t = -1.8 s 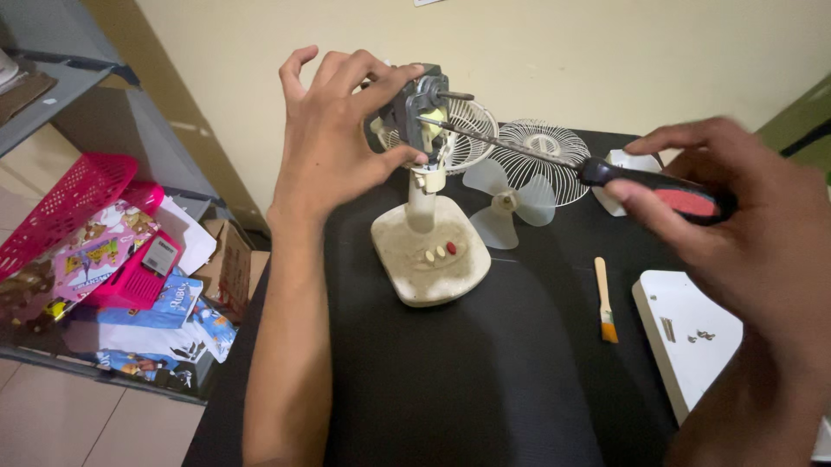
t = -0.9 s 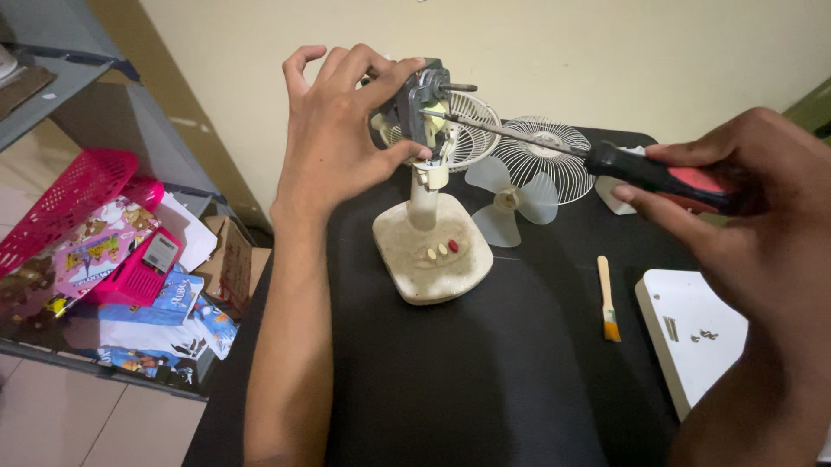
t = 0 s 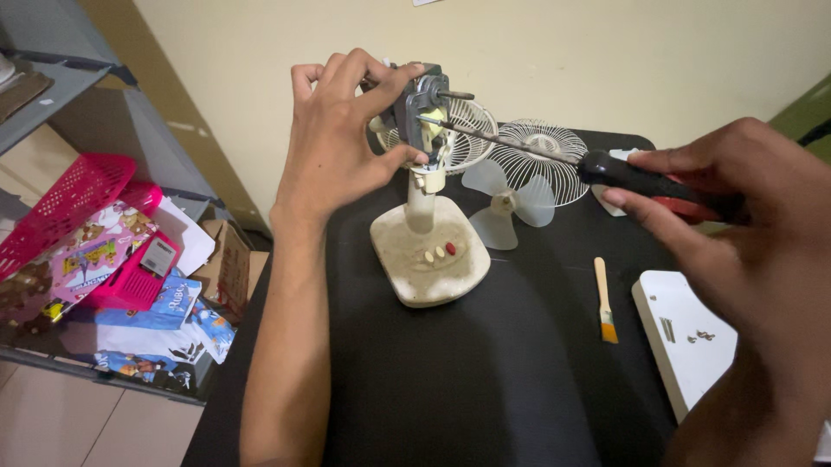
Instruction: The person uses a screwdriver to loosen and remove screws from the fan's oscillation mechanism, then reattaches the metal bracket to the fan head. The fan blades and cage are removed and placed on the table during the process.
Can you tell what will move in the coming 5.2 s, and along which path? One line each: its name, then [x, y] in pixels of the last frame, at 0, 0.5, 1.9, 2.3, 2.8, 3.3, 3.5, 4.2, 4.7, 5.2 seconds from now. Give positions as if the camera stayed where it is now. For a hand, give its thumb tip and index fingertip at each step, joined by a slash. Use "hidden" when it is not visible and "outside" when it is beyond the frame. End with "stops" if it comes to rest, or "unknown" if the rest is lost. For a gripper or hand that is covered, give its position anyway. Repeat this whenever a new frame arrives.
black and red screwdriver: [592, 167] [590, 181] [593, 178] [578, 194] [634, 156] [698, 113] [671, 120] [654, 124] [661, 120] [661, 134]
desk fan body with exposed motor: [422, 201] [423, 201] [420, 207] [421, 207] [420, 207] [417, 207] [417, 207] [419, 218] [435, 232] [470, 266]
grey oscillation gearbox bracket: hidden hidden hidden hidden hidden [379, 91] [379, 91] [383, 102] [363, 117] [323, 215]
left hand: [426, 166]/[419, 73] [427, 166]/[421, 73] [426, 174]/[425, 79] [426, 174]/[426, 73] [426, 178]/[422, 74] [370, 91]/[361, 44] [359, 171]/[339, 166] [400, 149]/[446, 156] [408, 137]/[447, 163] [436, 168]/[477, 191]
right hand: [621, 196]/[659, 169] [628, 187]/[637, 188] [603, 193]/[631, 165] [591, 200]/[614, 181] [640, 169]/[668, 115] [667, 119]/[660, 169] [631, 145]/[624, 168] [632, 161]/[623, 144] [641, 161]/[626, 142] [637, 161]/[626, 152]

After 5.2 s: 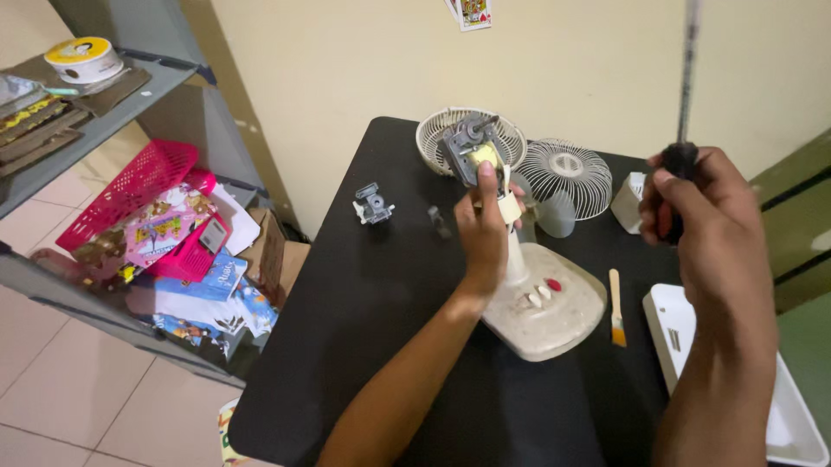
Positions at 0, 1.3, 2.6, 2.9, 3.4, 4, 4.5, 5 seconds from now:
black and red screwdriver: [680, 145] [663, 149] [677, 159] [663, 158] [648, 173] [647, 186] [643, 186] [656, 183]
desk fan body with exposed motor: [512, 244] [512, 237] [529, 246] [518, 242] [498, 243] [487, 252] stops
left hand: [486, 163]/[517, 187] [560, 188]/[528, 166] [552, 215]/[535, 174] [532, 195]/[534, 166] [527, 222]/[518, 169] [534, 249]/[537, 185] [536, 243]/[549, 181] [534, 242]/[550, 178]
right hand: [659, 166]/[650, 159] [585, 184]/[629, 173] [594, 193]/[635, 189] [579, 188]/[620, 190] [575, 215]/[617, 209] [589, 237]/[623, 227] [593, 242]/[618, 232] [589, 247]/[624, 237]

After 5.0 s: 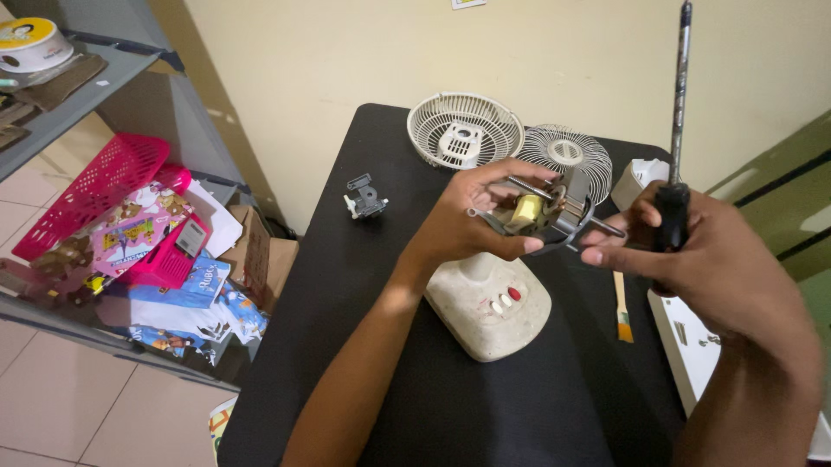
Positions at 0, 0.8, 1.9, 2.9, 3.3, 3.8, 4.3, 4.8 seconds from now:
black and red screwdriver: [674, 182] [693, 178] [709, 160] [687, 202] [701, 190] [700, 188] [717, 167] [703, 173]
desk fan body with exposed motor: [488, 265] [489, 265] [500, 248] stops
left hand: [539, 250]/[556, 178] [536, 251]/[542, 178] [505, 187]/[508, 145] [500, 182]/[504, 138] [502, 185]/[503, 140] [503, 188]/[505, 140] stops
right hand: [599, 252]/[638, 241] [614, 232]/[654, 228] [702, 182]/[679, 189] [694, 229]/[711, 195] [740, 192]/[769, 164] [770, 182]/outside outside/[830, 150] [830, 168]/outside

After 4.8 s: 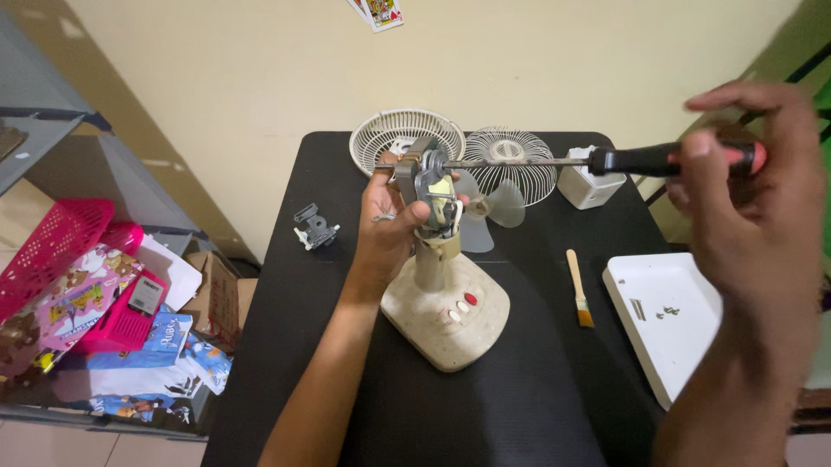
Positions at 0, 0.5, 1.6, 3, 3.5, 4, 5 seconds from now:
right hand: [698, 141]/[706, 115] [717, 126]/[718, 103] [703, 123]/[690, 123] [720, 124]/[690, 116] [708, 131]/[716, 111] [701, 132]/[726, 112] [711, 129]/[726, 107]

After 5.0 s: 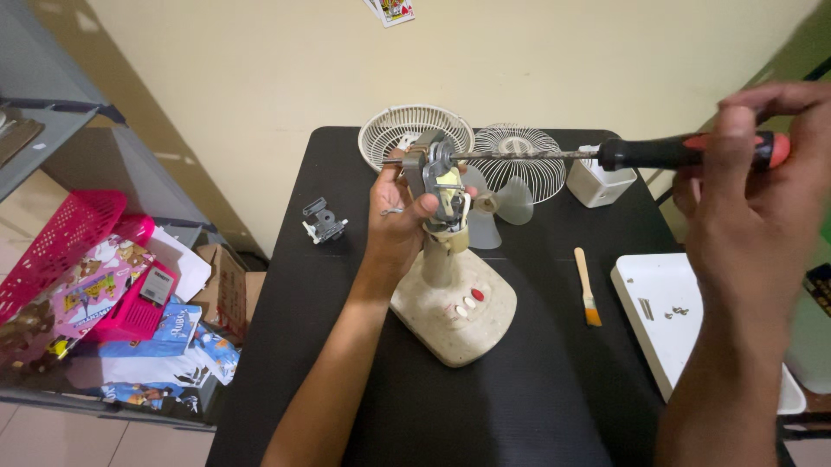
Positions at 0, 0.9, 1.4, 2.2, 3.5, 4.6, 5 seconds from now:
black and red screwdriver: [610, 154] [611, 147] [611, 151] [613, 134] [614, 147] stops
right hand: [727, 129]/[743, 107] [727, 129]/[721, 115] [744, 136]/[738, 118] [728, 135]/[725, 93] [744, 122]/[700, 102] [731, 126]/[748, 104] [718, 126]/[759, 100]

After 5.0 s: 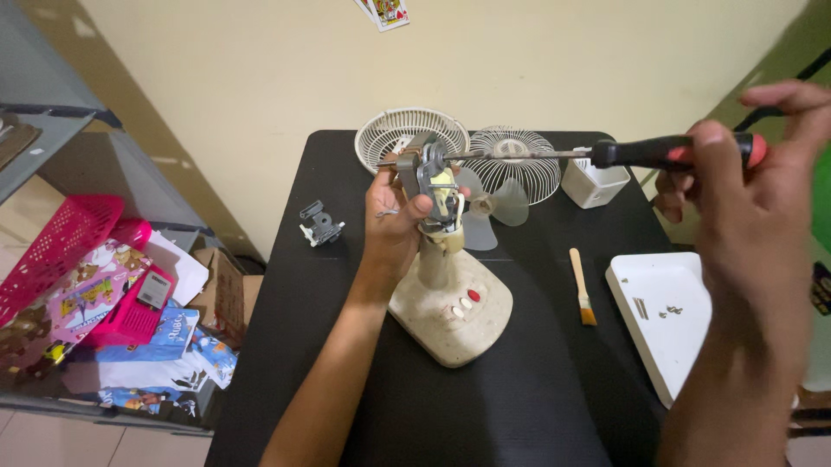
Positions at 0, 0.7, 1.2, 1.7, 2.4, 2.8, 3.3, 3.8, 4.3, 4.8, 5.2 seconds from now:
right hand: [705, 126]/[744, 100] [731, 126]/[699, 116] [711, 132]/[740, 103] [704, 124]/[727, 119] [731, 126]/[710, 128] [723, 120]/[707, 106] [714, 129]/[707, 110] [708, 132]/[724, 111] [714, 120]/[706, 127] [739, 113]/[704, 113] [723, 123]/[717, 102]

